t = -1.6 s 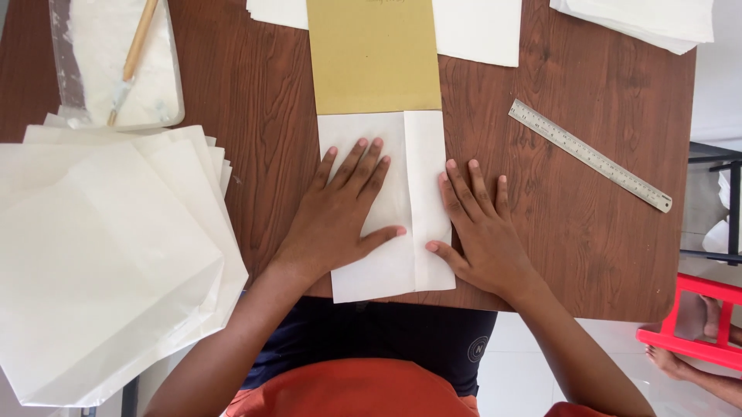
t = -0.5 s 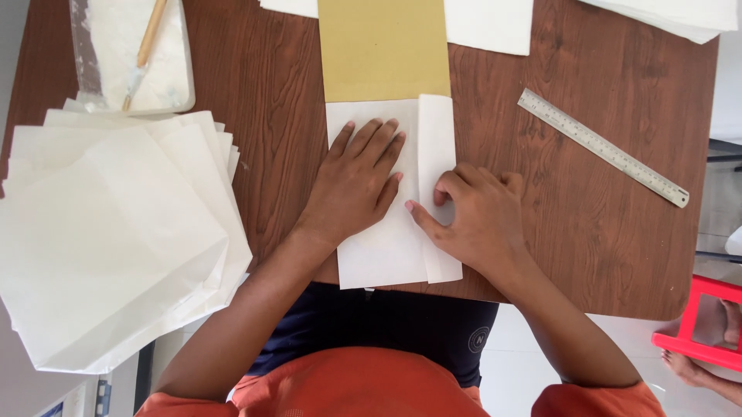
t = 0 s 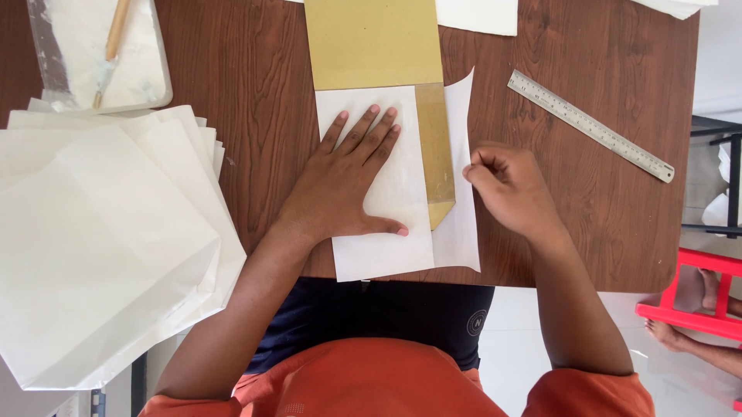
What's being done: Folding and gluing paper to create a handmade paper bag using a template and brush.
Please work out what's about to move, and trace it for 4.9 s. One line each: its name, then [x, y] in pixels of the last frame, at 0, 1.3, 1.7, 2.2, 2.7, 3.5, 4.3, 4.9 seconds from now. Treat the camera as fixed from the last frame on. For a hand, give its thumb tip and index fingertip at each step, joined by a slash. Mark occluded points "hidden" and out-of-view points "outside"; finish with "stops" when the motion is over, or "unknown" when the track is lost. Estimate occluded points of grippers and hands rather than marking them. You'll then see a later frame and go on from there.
right hand: [469, 172]/[475, 189] [426, 173]/[453, 186] [425, 164]/[430, 175] [422, 154]/[431, 177] [426, 152]/[437, 177] [413, 165]/[422, 178] [410, 172]/[420, 180] [428, 185]/[414, 157]

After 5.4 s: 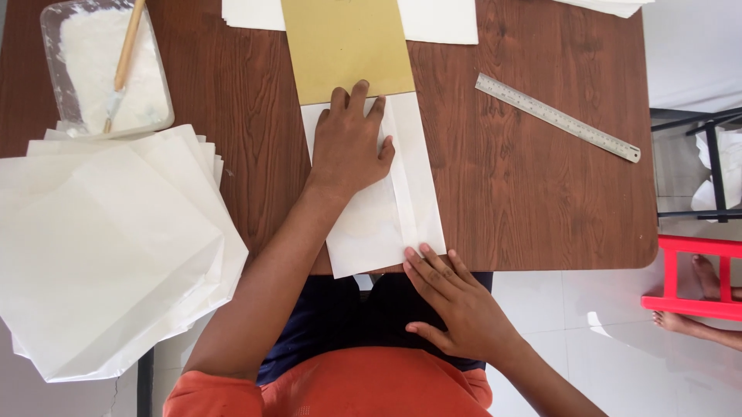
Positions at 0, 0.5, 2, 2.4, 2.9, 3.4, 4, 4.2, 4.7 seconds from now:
white folded paper bag: [373, 183] [378, 188] [362, 198] [362, 193] [362, 189] stops
left hand: [389, 139]/[379, 99] [400, 204]/[396, 163] [324, 266]/[364, 226] [340, 244]/[377, 198] [351, 233]/[374, 173] [371, 195]/[370, 193] [353, 169]/[355, 186] [354, 171]/[346, 193] [356, 165]/[343, 179]
right hand: [404, 326]/[403, 263] [446, 296]/[435, 264] [453, 256]/[441, 249] [447, 226]/[435, 222] [395, 201]/[391, 210] [386, 182]/[377, 189] [375, 169]/[377, 183] [374, 167]/[377, 182] [386, 182]/[397, 187]

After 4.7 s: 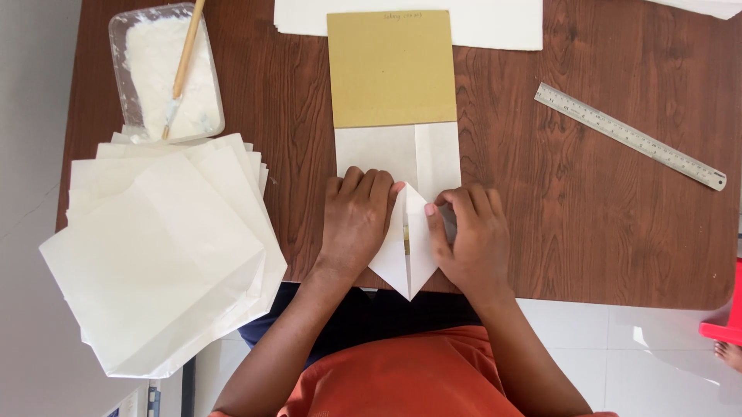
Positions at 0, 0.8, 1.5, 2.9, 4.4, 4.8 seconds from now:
white folded paper bag: [400, 206] [401, 207] [404, 204] [408, 230] [383, 222] [414, 212]
yellow cardboard template: [392, 68] [392, 68] [383, 69] [354, 99] stops
wooden glue brush: [188, 51] [188, 51] [188, 51] [188, 51] [374, 32] [526, 119]
left hand: [400, 182]/[385, 195] [399, 183]/[396, 178] [389, 215]/[401, 190] [395, 265]/[403, 209] [367, 259]/[389, 207] [411, 256]/[413, 193]
right hand: [429, 203]/[441, 208] [451, 227]/[435, 210] [457, 222]/[446, 200] [488, 220]/[484, 202] outside [580, 72]/[560, 93]

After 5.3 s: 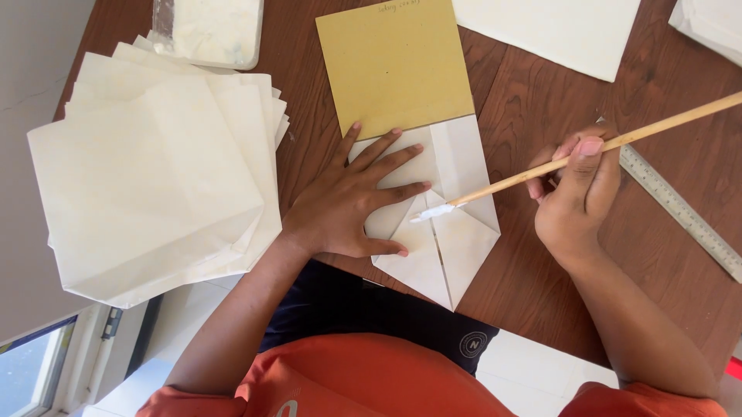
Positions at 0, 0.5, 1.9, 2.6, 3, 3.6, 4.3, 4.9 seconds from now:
wooden glue brush: [586, 153] [591, 200] [583, 150] [602, 136] [592, 131] [598, 141] [597, 142] [604, 144]
right hand: [595, 142]/[563, 160] [597, 196]/[571, 189] [589, 132]/[566, 152] [630, 103]/[598, 133] [623, 105]/[590, 127] [642, 105]/[598, 134] [623, 125]/[589, 135] [651, 117]/[604, 135]

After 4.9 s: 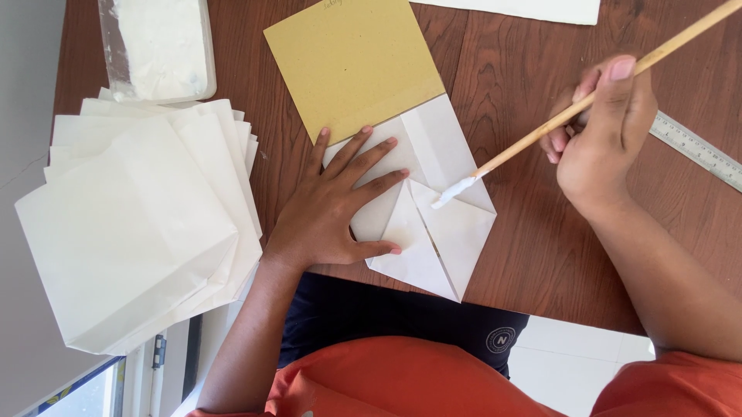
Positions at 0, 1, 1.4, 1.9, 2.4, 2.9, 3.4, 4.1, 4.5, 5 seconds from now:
white folded paper bag: [419, 195] [410, 212] [407, 215] [407, 216] [398, 198] [418, 201] [419, 203] [413, 204] [414, 203] [407, 194]
yellow cardboard template: [355, 66] [355, 66] [355, 66] [355, 66] [355, 66] [367, 68] [363, 85] [366, 77] [371, 71] [388, 52]
wooden glue brush: [594, 100] [586, 42] outside outside [165, 32] stops
left hand: [403, 247]/[406, 173] [389, 259]/[404, 188] [384, 255]/[402, 186] [388, 265]/[401, 188] [386, 246]/[400, 180] [411, 202]/[405, 183] [412, 178]/[403, 179] [418, 188]/[415, 191] [379, 229]/[397, 214] [371, 216]/[378, 209]
right hand: [628, 66]/[584, 94] [686, 36]/[663, 40] outside outside [424, 206]/[419, 179] [392, 295]/[414, 257] [387, 280]/[412, 239] [386, 280]/[408, 238] [445, 249]/[424, 242] [441, 201]/[441, 205]

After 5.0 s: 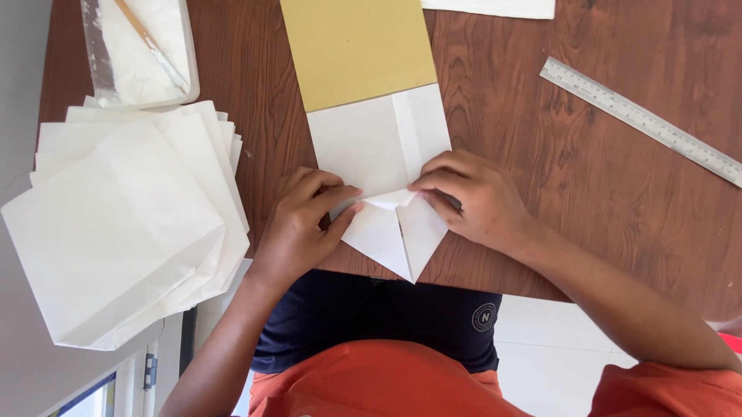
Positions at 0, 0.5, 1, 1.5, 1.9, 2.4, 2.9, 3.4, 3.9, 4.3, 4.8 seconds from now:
white folded paper bag: [386, 180] [385, 177] [393, 183] [394, 182] [392, 187] [393, 185] [394, 191] [394, 193] [395, 193] [393, 193] [379, 196]
yellow cardboard template: [359, 45] [361, 48] [390, 51] stops
left hand: [353, 204]/[360, 196] [353, 202]/[356, 205] [354, 199]/[356, 202] [379, 206]/[379, 214] [368, 221]/[370, 227] [372, 213]/[375, 220] [383, 235]/[376, 228] [386, 232]/[373, 223] [377, 232]/[372, 216] [381, 226]/[363, 213] [361, 273]/[358, 218]
right hand: [419, 185]/[419, 188] [415, 208]/[407, 211] [405, 235]/[402, 220] [406, 224]/[404, 215] [413, 216]/[414, 222] [414, 210]/[409, 213] [407, 227]/[414, 229] [406, 221]/[407, 215] [427, 206]/[428, 163] [422, 207]/[423, 164] [357, 95]/[365, 97]

